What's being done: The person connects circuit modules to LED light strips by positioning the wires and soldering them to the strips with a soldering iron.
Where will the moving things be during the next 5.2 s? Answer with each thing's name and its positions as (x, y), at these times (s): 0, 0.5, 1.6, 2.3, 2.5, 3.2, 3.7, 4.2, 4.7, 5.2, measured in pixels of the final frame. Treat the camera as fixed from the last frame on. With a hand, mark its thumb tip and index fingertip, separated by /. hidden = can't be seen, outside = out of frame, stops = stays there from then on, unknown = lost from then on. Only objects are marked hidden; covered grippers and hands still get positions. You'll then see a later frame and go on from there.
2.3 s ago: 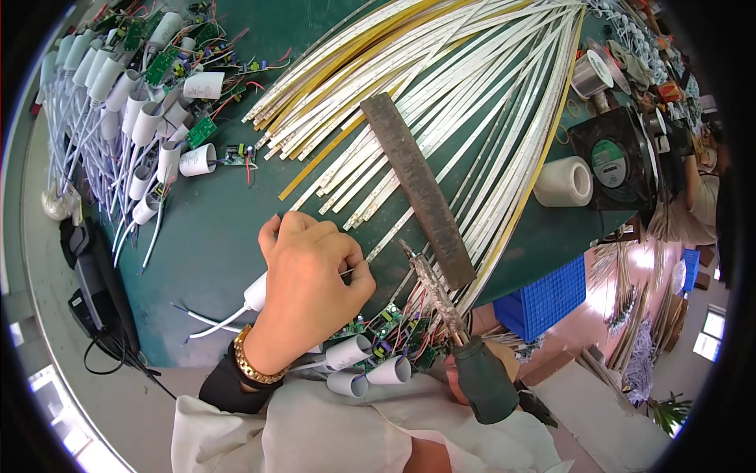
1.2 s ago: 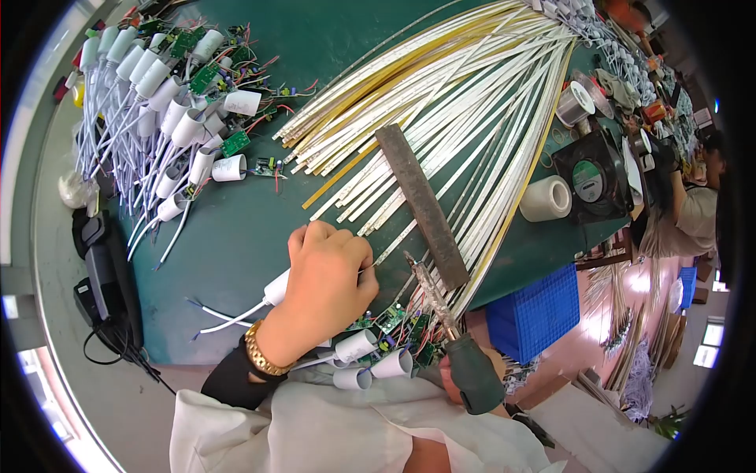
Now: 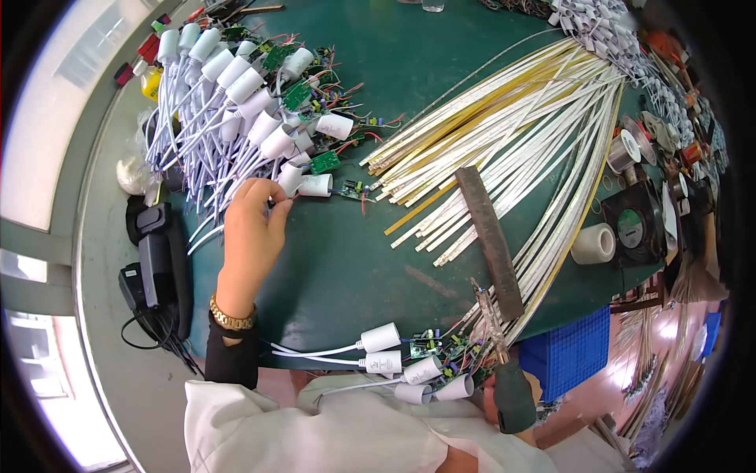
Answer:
soldering iron with dark green handle: (506, 369) (496, 371) (505, 351) (514, 347) (510, 341) (498, 337) (497, 339) (506, 341) stops
left hand: (283, 204)/(277, 196) (427, 266)/(424, 266) (418, 285)/(425, 279) (435, 265)/(434, 261) (435, 267)/(431, 266) stops
right hand: (488, 379)/(486, 384) (480, 386)/(479, 385) (478, 382)/(487, 363) (486, 377)/(492, 363) (483, 381)/(489, 363) (481, 379)/(489, 362) (477, 383)/(482, 367) (486, 375)/(492, 366) (478, 382)/(486, 362) (478, 381)/(485, 365)

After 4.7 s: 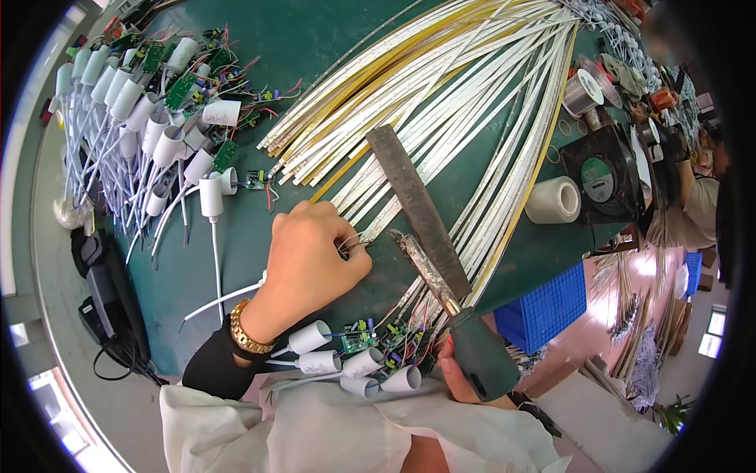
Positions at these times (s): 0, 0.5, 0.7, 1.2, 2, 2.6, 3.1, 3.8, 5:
soldering iron with dark green handle: (463, 320) (464, 320) (485, 310) (460, 315) (446, 313) (456, 315) (454, 317) (462, 311) (452, 312)
left hand: (355, 253)/(348, 255) (351, 250)/(345, 251) (354, 251)/(347, 255) (358, 248)/(357, 247) (358, 251)/(355, 248) (357, 251)/(351, 251) (356, 251)/(352, 249) (360, 253)/(355, 247) (365, 242)/(360, 244)
right hand: (432, 367)/(439, 345) (434, 365)/(439, 346) (453, 358)/(454, 337) (444, 359)/(444, 345) (437, 359)/(439, 346) (437, 362)/(437, 359) (435, 358)/(437, 349) (440, 352)/(449, 334) (439, 351)/(439, 352)

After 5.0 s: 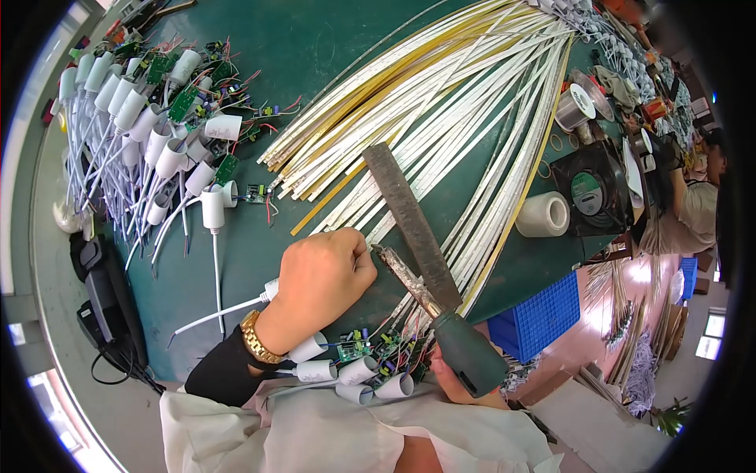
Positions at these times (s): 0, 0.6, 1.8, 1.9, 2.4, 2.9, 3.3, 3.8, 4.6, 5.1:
soldering iron with dark green handle: (444, 322) (438, 323) (421, 264) (429, 265) (442, 255) (477, 234) (540, 262) (524, 293) (485, 309) (464, 329)
circuit module with white cap and cable: (272, 290) (268, 289) (272, 285) (272, 285) (293, 316) (316, 316) (257, 309) stops
circuit module with white cap and cable: (213, 209) (213, 209) (213, 209) (213, 209) (213, 209) (213, 209) (208, 212) (275, 261) (264, 277) (277, 302)
flat dark metal bar: (412, 225) (412, 225) (412, 225) (412, 225) (419, 228) (430, 222) stops
left hand: (361, 255)/(356, 258) (361, 255)/(359, 256) (359, 255)/(356, 254) (359, 258)/(355, 255) (385, 302)/(379, 294) (400, 316)/(402, 305) (243, 236)/(237, 203) (276, 267)/(284, 246) (345, 289)/(347, 284) (366, 295)/(365, 291)
right hand: (432, 360)/(432, 360) (430, 370)/(432, 355) (427, 322)/(448, 286) (425, 321)/(449, 286) (433, 308)/(471, 281) (465, 290)/(508, 264) (491, 309)/(507, 295) (478, 336)/(493, 313) (448, 352)/(452, 340) (436, 367)/(439, 349)

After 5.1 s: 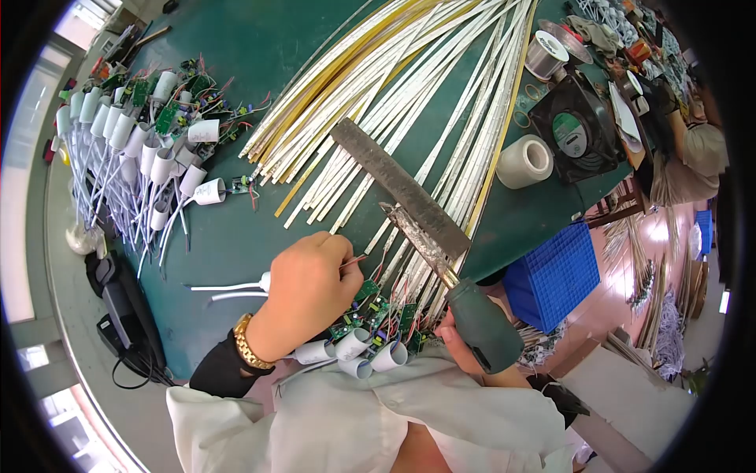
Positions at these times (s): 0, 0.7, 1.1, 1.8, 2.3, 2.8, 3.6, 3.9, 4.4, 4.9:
soldering iron with dark green handle: (461, 293) (454, 289) (453, 319) (449, 323) (452, 315) (470, 310) (467, 313) (467, 314) (469, 314) (460, 322)
left hand: (347, 263)/(344, 259) (354, 262)/(351, 263) (355, 264)/(351, 261) (354, 265)/(349, 264) (355, 265)/(348, 264) (354, 266)/(348, 263) (352, 265)/(349, 259) (357, 264)/(353, 256) (362, 269)/(358, 264) (359, 274)/(356, 270)
right hand: (436, 336)/(438, 317) (435, 329)/(435, 314) (448, 353)/(447, 336) (457, 365)/(452, 345) (458, 352)/(456, 342) (448, 343)/(451, 333) (438, 350)/(443, 330) (436, 351)/(442, 330) (440, 352)/(445, 328) (449, 351)/(448, 339)

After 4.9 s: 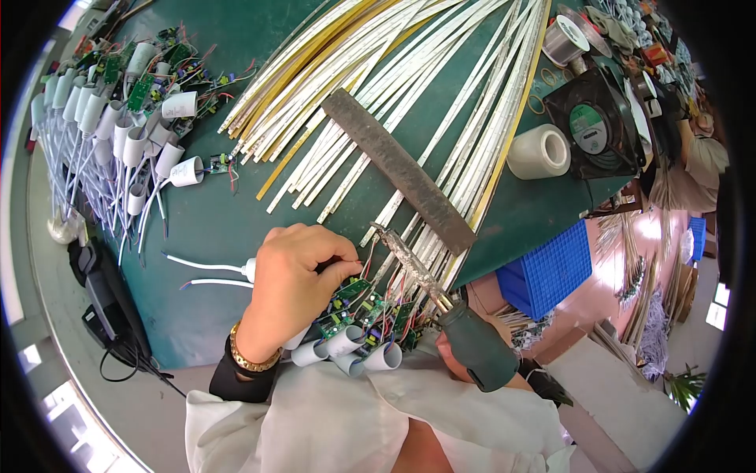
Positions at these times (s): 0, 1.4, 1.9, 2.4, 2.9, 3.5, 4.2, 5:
soldering iron with dark green handle: (455, 316) (440, 308) (441, 306) (434, 301) (444, 318) (440, 321) (455, 315) (460, 306)
circuit module with white cap and cable: (250, 270) (225, 273) stops
left hand: (350, 267)/(346, 263) (317, 255)/(312, 250) (317, 252)/(312, 252) stops
right hand: (442, 345)/(442, 334) (425, 339)/(428, 326) (433, 336)/(433, 326) (426, 342)/(426, 316) (434, 345)/(433, 334) (431, 359)/(430, 332) (441, 339)/(444, 332) (428, 344)/(435, 325)

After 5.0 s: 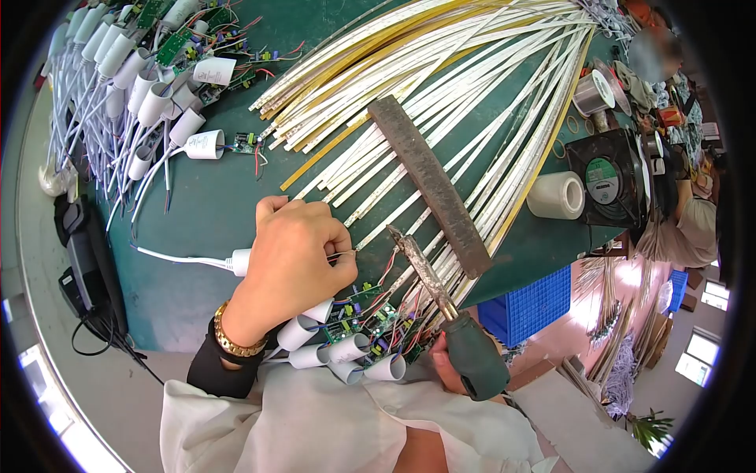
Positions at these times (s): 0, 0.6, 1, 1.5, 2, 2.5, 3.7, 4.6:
soldering iron with dark green handle: (458, 325) (453, 326) (438, 331) (427, 328) (449, 331) (457, 330) (470, 317) (453, 323)
circuit module with white cap and cable: (242, 263) (237, 263) (241, 264) (242, 260) (242, 261) (243, 260) (254, 267) (282, 291)
left hand: (339, 251)/(335, 256) (342, 255)/(339, 253) (345, 254)/(342, 254) (343, 256)/(339, 258) (343, 254)/(337, 256) (343, 252)/(339, 256) (346, 280)/(349, 267) (249, 183)/(262, 160)

